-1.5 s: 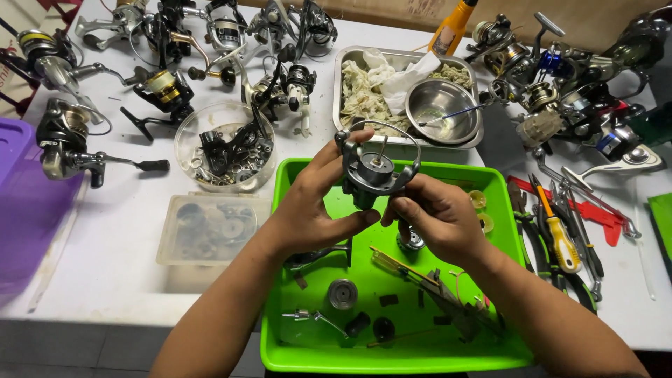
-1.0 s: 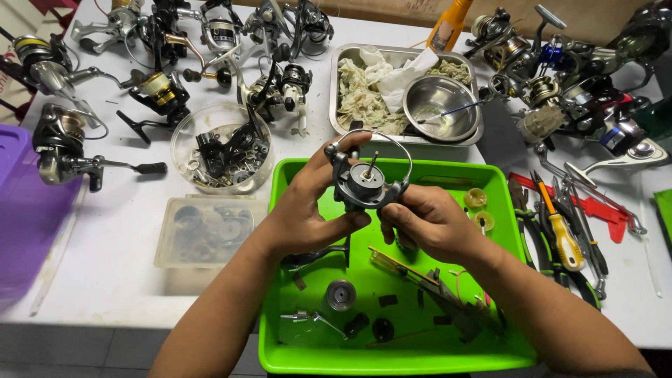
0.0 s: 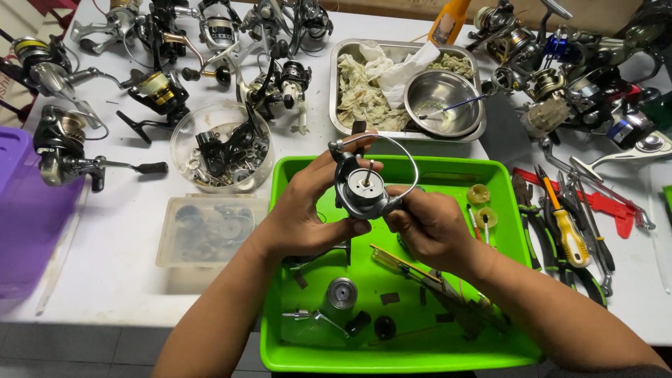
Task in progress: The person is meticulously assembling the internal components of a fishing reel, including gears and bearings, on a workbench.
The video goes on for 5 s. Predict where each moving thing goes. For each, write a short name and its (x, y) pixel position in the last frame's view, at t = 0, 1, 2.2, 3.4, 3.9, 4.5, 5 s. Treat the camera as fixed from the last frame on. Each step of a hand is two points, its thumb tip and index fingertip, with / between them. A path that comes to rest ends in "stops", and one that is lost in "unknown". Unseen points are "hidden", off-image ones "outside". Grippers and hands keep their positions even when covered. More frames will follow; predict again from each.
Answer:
reel rotor with wire bail: (364, 187) (372, 185) (368, 177) (367, 169) stops
left hand: (371, 225)/(375, 168) (376, 221)/(373, 154) (369, 216)/(347, 155) (343, 198)/(346, 134) (344, 198)/(366, 157) (358, 222)/(357, 136) (367, 214)/(350, 147)
right hand: (393, 216)/(381, 197) (396, 205)/(398, 222) (395, 209)/(385, 199) (391, 203)/(380, 198) (391, 203)/(388, 213) (389, 203)/(394, 218) (390, 202)/(388, 210)

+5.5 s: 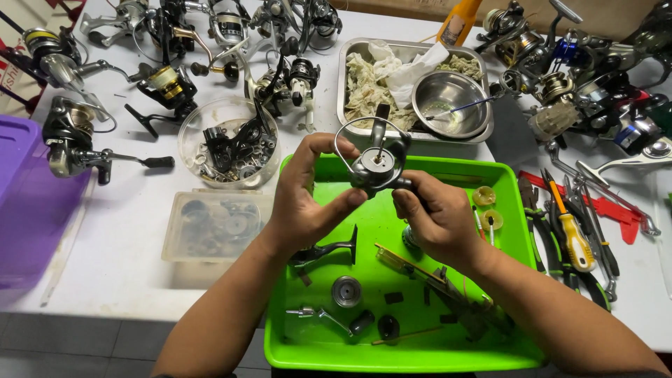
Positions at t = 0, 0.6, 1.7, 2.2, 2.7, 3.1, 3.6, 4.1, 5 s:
reel rotor with wire bail: (377, 163) (381, 157) (372, 171) (378, 172) (382, 177) (381, 171) (383, 178) (378, 170) (384, 174)
left hand: (367, 197)/(347, 150) (375, 205)/(371, 161) (381, 221)/(371, 144) (387, 212)/(369, 143) (386, 210)/(356, 141) (383, 205)/(350, 140) (384, 215)/(354, 144) (381, 205)/(349, 140) (386, 215)/(371, 169)
right hand: (401, 189)/(389, 188) (405, 181)/(391, 184) (398, 199)/(382, 195) (413, 197)/(406, 124) (385, 226)/(400, 133) (409, 181)/(410, 151) (450, 158)/(433, 124) (411, 178)/(418, 138) (403, 162)/(394, 132)

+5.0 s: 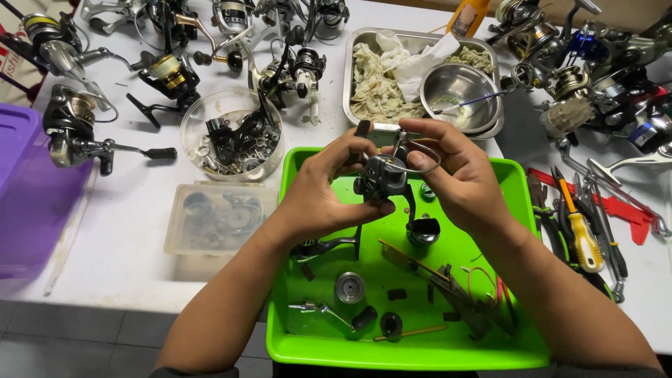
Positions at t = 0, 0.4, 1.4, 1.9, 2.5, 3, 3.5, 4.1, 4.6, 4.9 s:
dark grey fishing reel body with crank handle: (375, 185) (371, 171) (359, 156) (359, 167) (365, 177) (356, 160) (350, 153) (358, 165) (363, 163) (365, 178)
reel rotor with wire bail: (392, 167) (384, 154) (359, 138) (367, 149) (379, 162) (362, 139) (353, 132) (372, 151) (414, 102) (378, 69)
left hand: (392, 209)/(378, 162) (388, 191)/(356, 146) (374, 181)/(336, 121) (375, 188)/(345, 98) (383, 200)/(348, 96) (376, 177)/(325, 91) (370, 174)/(329, 96) (380, 181)/(320, 89) (383, 180)/(320, 89) (382, 196)/(333, 99)
right hand: (411, 156)/(403, 124) (422, 162)/(428, 118) (414, 183)/(389, 151) (395, 190)/(380, 188) (405, 186)/(416, 210) (417, 197)/(402, 148) (424, 181)/(416, 156) (379, 175)/(391, 158) (439, 131)/(449, 108) (393, 90)/(392, 79)

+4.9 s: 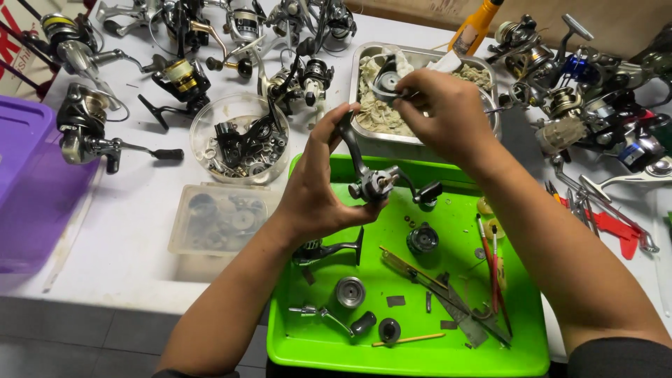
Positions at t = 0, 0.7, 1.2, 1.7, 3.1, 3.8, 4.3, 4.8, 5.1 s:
dark grey fishing reel body with crank handle: (373, 185) (383, 205) (383, 203) (381, 205) (383, 200) (393, 191) stops
reel rotor with wire bail: (387, 82) (377, 111) stops
left hand: (388, 202)/(346, 109) (393, 224)/(373, 127) (394, 226)/(383, 127) (388, 228)/(400, 195) (390, 217)/(397, 195) (391, 213)/(402, 178) (389, 199)/(389, 169) (391, 204)/(404, 182) (392, 205)/(408, 180)
right hand: (399, 102)/(398, 92) (409, 219)/(398, 179) (409, 208)/(394, 202) (397, 212)/(397, 207) (409, 209)/(401, 206) (408, 207)/(408, 203) (403, 209)/(405, 171) (410, 193)/(397, 189) (411, 195)/(396, 191)

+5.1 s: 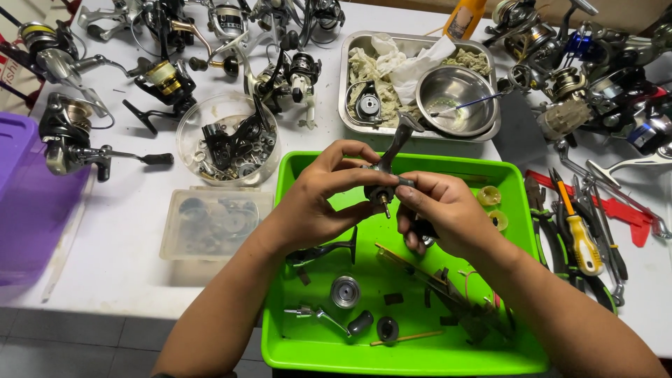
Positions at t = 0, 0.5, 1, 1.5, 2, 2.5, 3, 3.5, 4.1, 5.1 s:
dark grey fishing reel body with crank handle: (381, 185) (376, 179) (375, 184) (374, 182) (370, 173) (369, 172) (379, 187) (380, 194) (379, 194) (376, 185)
screwdriver with translucent yellow handle: (412, 273) (412, 273) (412, 273) (412, 273) (415, 273) (421, 281) (544, 195) (494, 223) (481, 236) (541, 202)
left hand: (381, 205)/(394, 179) (376, 195)/(384, 164) (375, 200)/(385, 172) (376, 202)/(380, 166) (376, 191)/(379, 164) (376, 190)/(377, 162) (381, 207)/(389, 179) (384, 215)/(389, 187) (384, 215)/(388, 189) (380, 207)/(385, 177)
right hand: (402, 192)/(387, 189) (396, 201)/(410, 157) (389, 200)/(383, 196) (421, 193)/(424, 165) (431, 293)/(448, 293) (439, 297)/(449, 296) (479, 203)/(491, 193) (444, 216)/(463, 212) (432, 222)/(452, 220) (480, 199)/(501, 195)

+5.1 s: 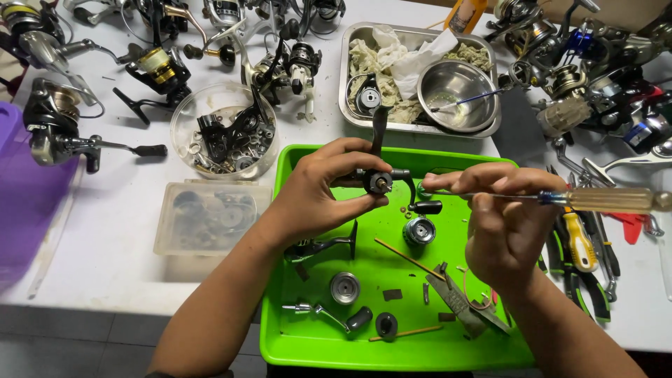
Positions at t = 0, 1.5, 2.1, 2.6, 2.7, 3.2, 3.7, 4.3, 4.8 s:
dark grey fishing reel body with crank handle: (378, 180) (385, 189) (383, 185) (381, 183) (381, 183) (382, 184) (333, 128) (373, 178) (378, 212)
screwdriver with translucent yellow handle: (548, 197) (427, 184) (421, 186) (421, 192) (421, 193) (428, 192) (448, 161) (407, 282) (407, 282)
left hand: (382, 202)/(388, 171) (383, 207)/(396, 180) (385, 204)/(390, 169) (381, 206)/(391, 166) (382, 206)/(390, 167) (385, 206)/(391, 168) (337, 152)/(339, 114) (368, 195)/(389, 173) (371, 217)/(394, 209)
right hand: (485, 194)/(507, 190) (411, 187)/(404, 204) (407, 187)/(399, 203) (403, 192)/(397, 187) (403, 191)/(398, 185) (405, 190)/(400, 194) (458, 187)/(447, 163) (429, 273)/(427, 241) (411, 237)/(408, 207)

